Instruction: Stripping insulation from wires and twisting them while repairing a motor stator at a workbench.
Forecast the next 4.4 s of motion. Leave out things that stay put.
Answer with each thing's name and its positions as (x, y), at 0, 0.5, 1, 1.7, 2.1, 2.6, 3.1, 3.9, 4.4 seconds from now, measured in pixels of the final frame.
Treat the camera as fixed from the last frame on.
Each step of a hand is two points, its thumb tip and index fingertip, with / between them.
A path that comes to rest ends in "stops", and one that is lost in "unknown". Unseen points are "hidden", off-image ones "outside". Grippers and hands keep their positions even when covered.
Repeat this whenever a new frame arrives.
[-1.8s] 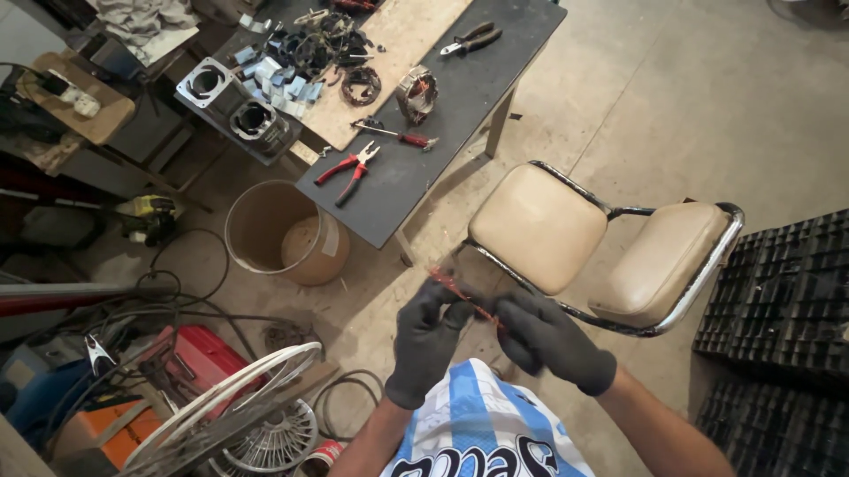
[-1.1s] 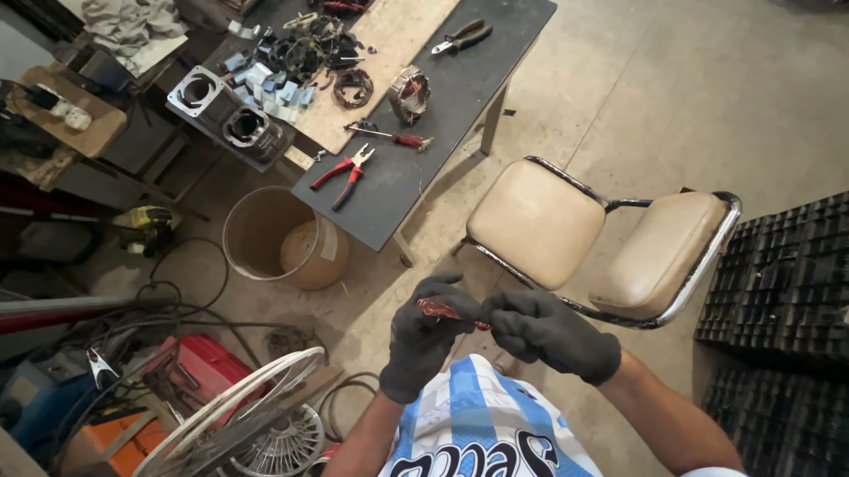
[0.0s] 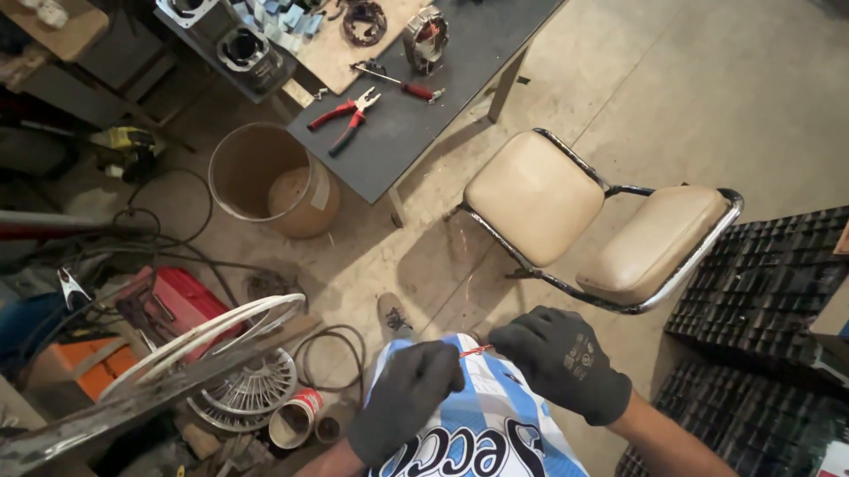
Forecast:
twisted copper wire bundle: (471, 351) (505, 397) (495, 437) (485, 453) (484, 445) (508, 452) (488, 461) outside outside
left hand: (452, 351)/(453, 382) (480, 410)/(494, 401) (472, 421)/(465, 447) outside (470, 435)/(458, 460) (486, 459)/outside (464, 465)/outside outside outside
right hand: (501, 346)/(492, 338) (530, 381)/(515, 388) (524, 436)/(521, 425) (522, 436)/(518, 440) (518, 445)/(516, 441) (537, 451)/(539, 448) outside outside outside

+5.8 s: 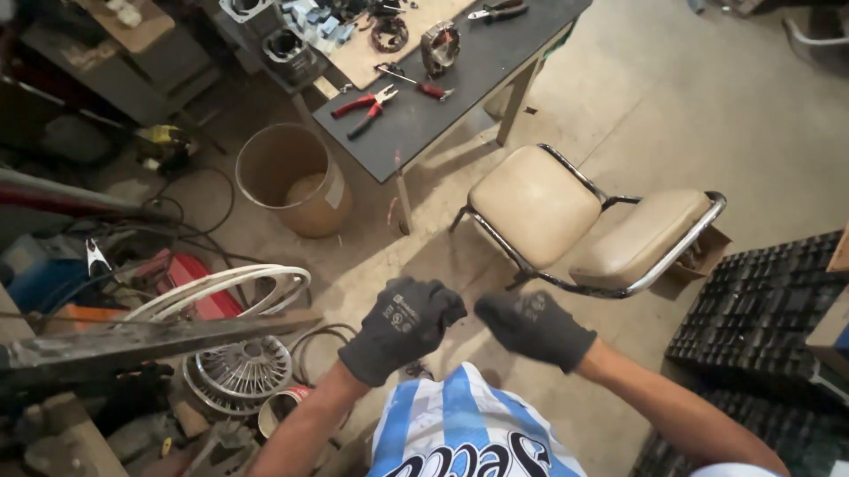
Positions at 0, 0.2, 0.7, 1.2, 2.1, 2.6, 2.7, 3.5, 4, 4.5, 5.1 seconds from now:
twisted copper wire bundle: (470, 311) (448, 276) (420, 255) (405, 257) (461, 253) (473, 161) (471, 163) (446, 152) (474, 85) (479, 76) (550, 192)
left hand: (447, 311)/(449, 315) (444, 303)/(451, 310) (412, 269)/(416, 268) (407, 251)/(409, 255) (453, 204)/(452, 205) (454, 196)/(457, 197) (454, 191)/(456, 191) (435, 128)/(450, 127) (426, 93)/(439, 94) (440, 132)/(449, 140) (503, 227)/(524, 228)
right hand: (482, 319)/(486, 316) (468, 292)/(460, 297) (436, 259)/(427, 263) (424, 252)/(418, 260) (474, 232)/(470, 239) (494, 174)/(492, 183) (491, 152)/(486, 164) (473, 133)/(475, 152) (491, 103)/(482, 114) (495, 60)/(486, 79) (568, 191)/(560, 198)

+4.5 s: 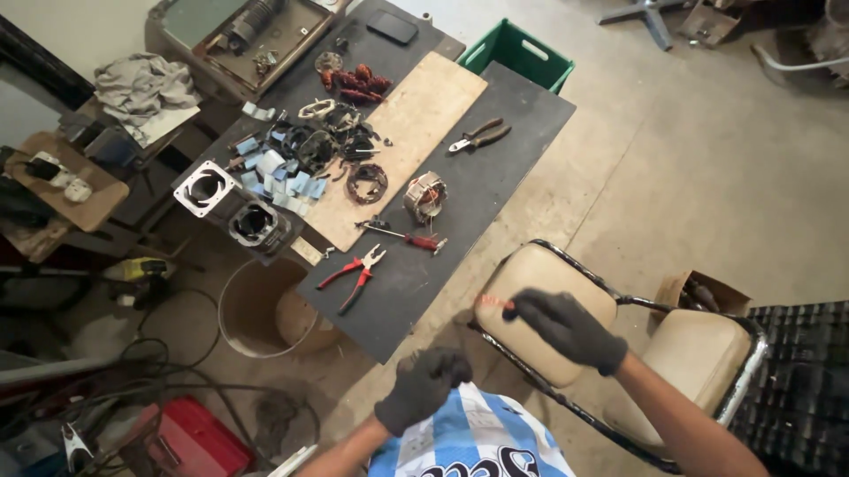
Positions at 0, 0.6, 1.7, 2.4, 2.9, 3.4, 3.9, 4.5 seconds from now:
twisted copper wire bundle: (495, 302) (607, 459) outside (514, 433) (531, 417) (479, 405) (462, 404) (479, 416)
left hand: (457, 365)/(469, 374) outside outside (514, 465)/(515, 423) (526, 423)/(520, 407) (486, 413)/(487, 398) (465, 417)/(467, 425) (482, 433)/(470, 429)
right hand: (516, 305)/(507, 316) outside outside (522, 426)/(534, 451) (544, 412)/(541, 422) (512, 410)/(497, 400) (482, 432)/(472, 444) (500, 429)/(487, 421)

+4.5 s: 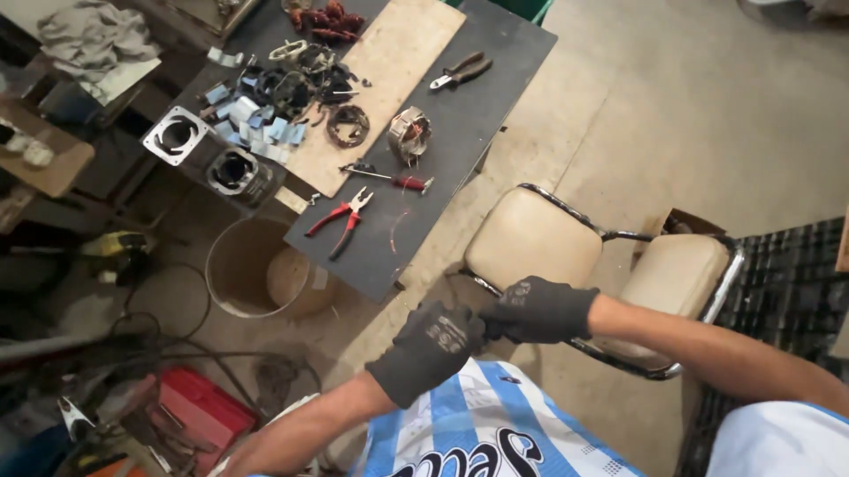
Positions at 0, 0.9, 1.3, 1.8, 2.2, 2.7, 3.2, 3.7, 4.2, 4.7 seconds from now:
twisted copper wire bundle: (480, 322) (466, 331) (481, 298) (487, 263) (496, 257) (445, 363) (467, 259) (472, 370) (480, 271) (480, 344)
left hand: (484, 335)/(473, 334) (477, 334)/(492, 318) (475, 328)/(479, 318) (452, 319)/(465, 314) (447, 323)/(449, 320) (448, 299)/(461, 293) (475, 325)/(479, 323) (455, 325)/(460, 313) (479, 334)/(489, 322) (462, 300)/(467, 299)
right hand: (501, 332)/(488, 326) (521, 315)/(506, 323) (529, 320)/(518, 322) (531, 299)/(523, 278) (512, 286)/(495, 277) (504, 342)/(486, 325) (515, 291)/(503, 283) (516, 347)/(498, 339) (516, 305)/(513, 287) (529, 326)/(522, 318)

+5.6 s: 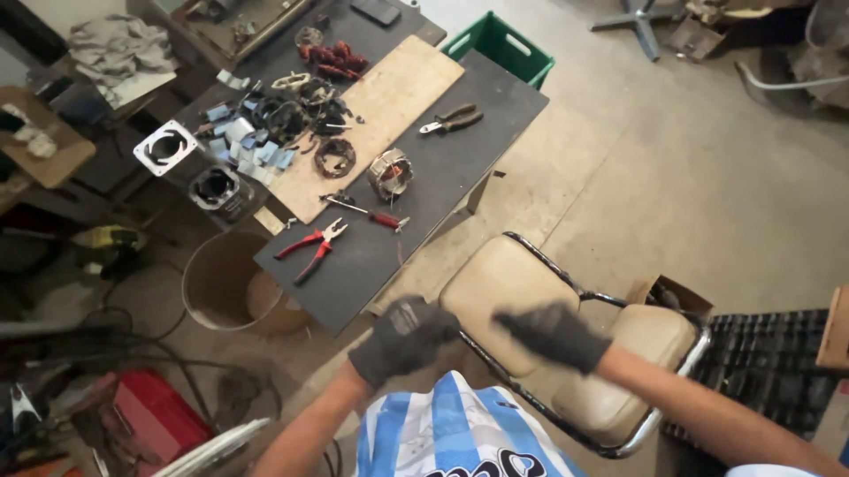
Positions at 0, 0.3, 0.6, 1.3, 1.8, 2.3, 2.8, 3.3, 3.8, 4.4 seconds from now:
twisted copper wire bundle: (478, 322) (478, 324) (483, 263) (461, 290) (468, 229) (452, 244) (434, 272) (444, 214) (438, 224) (432, 228)
left hand: (446, 333)/(448, 337) (438, 317)/(443, 321) (451, 314)/(448, 317) (434, 261)/(431, 263) (448, 267)/(456, 275) (446, 259)/(450, 256) (441, 247)/(450, 240) (463, 252)/(445, 253) (446, 250)/(448, 250) (433, 217)/(435, 205)
right hand: (508, 331)/(496, 316) (519, 328)/(499, 319) (520, 272)/(508, 267) (480, 290)/(470, 284) (498, 239)/(484, 232) (476, 248)/(467, 243) (473, 254)/(462, 254) (476, 226)/(467, 216) (469, 236)/(463, 229) (456, 216)/(458, 234)

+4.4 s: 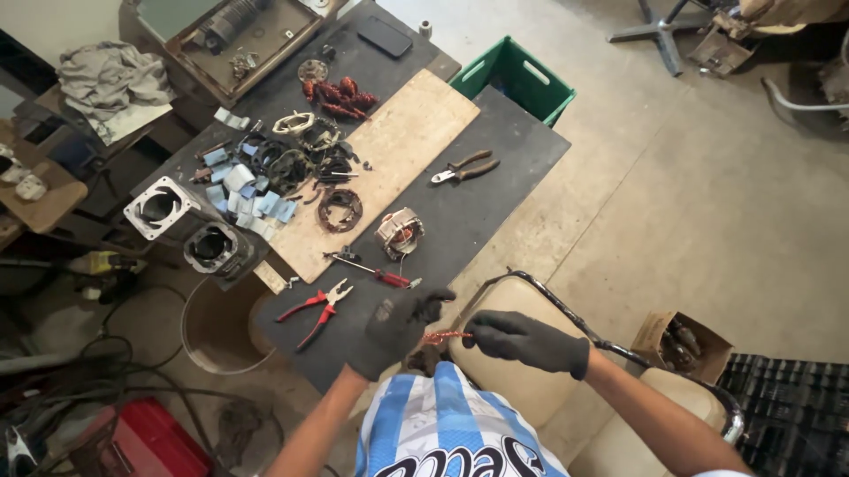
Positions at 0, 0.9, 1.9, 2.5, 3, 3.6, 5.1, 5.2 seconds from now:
twisted copper wire bundle: (447, 337) (433, 377) (412, 335) (424, 338) (420, 335) (425, 318) (424, 301) (434, 297)
left hand: (447, 315)/(450, 299) (448, 385)/(438, 375) (401, 331)/(413, 332) (404, 359)/(411, 354) (432, 325)/(435, 323) (408, 323)/(422, 308) (424, 306)/(420, 315) (425, 312)/(418, 315)
right hand: (474, 325)/(476, 344) (462, 415)/(464, 391) (431, 358)/(430, 339) (441, 352)/(444, 347) (436, 354)/(434, 333) (438, 330)/(436, 315) (435, 321)/(433, 302) (443, 323)/(442, 303)

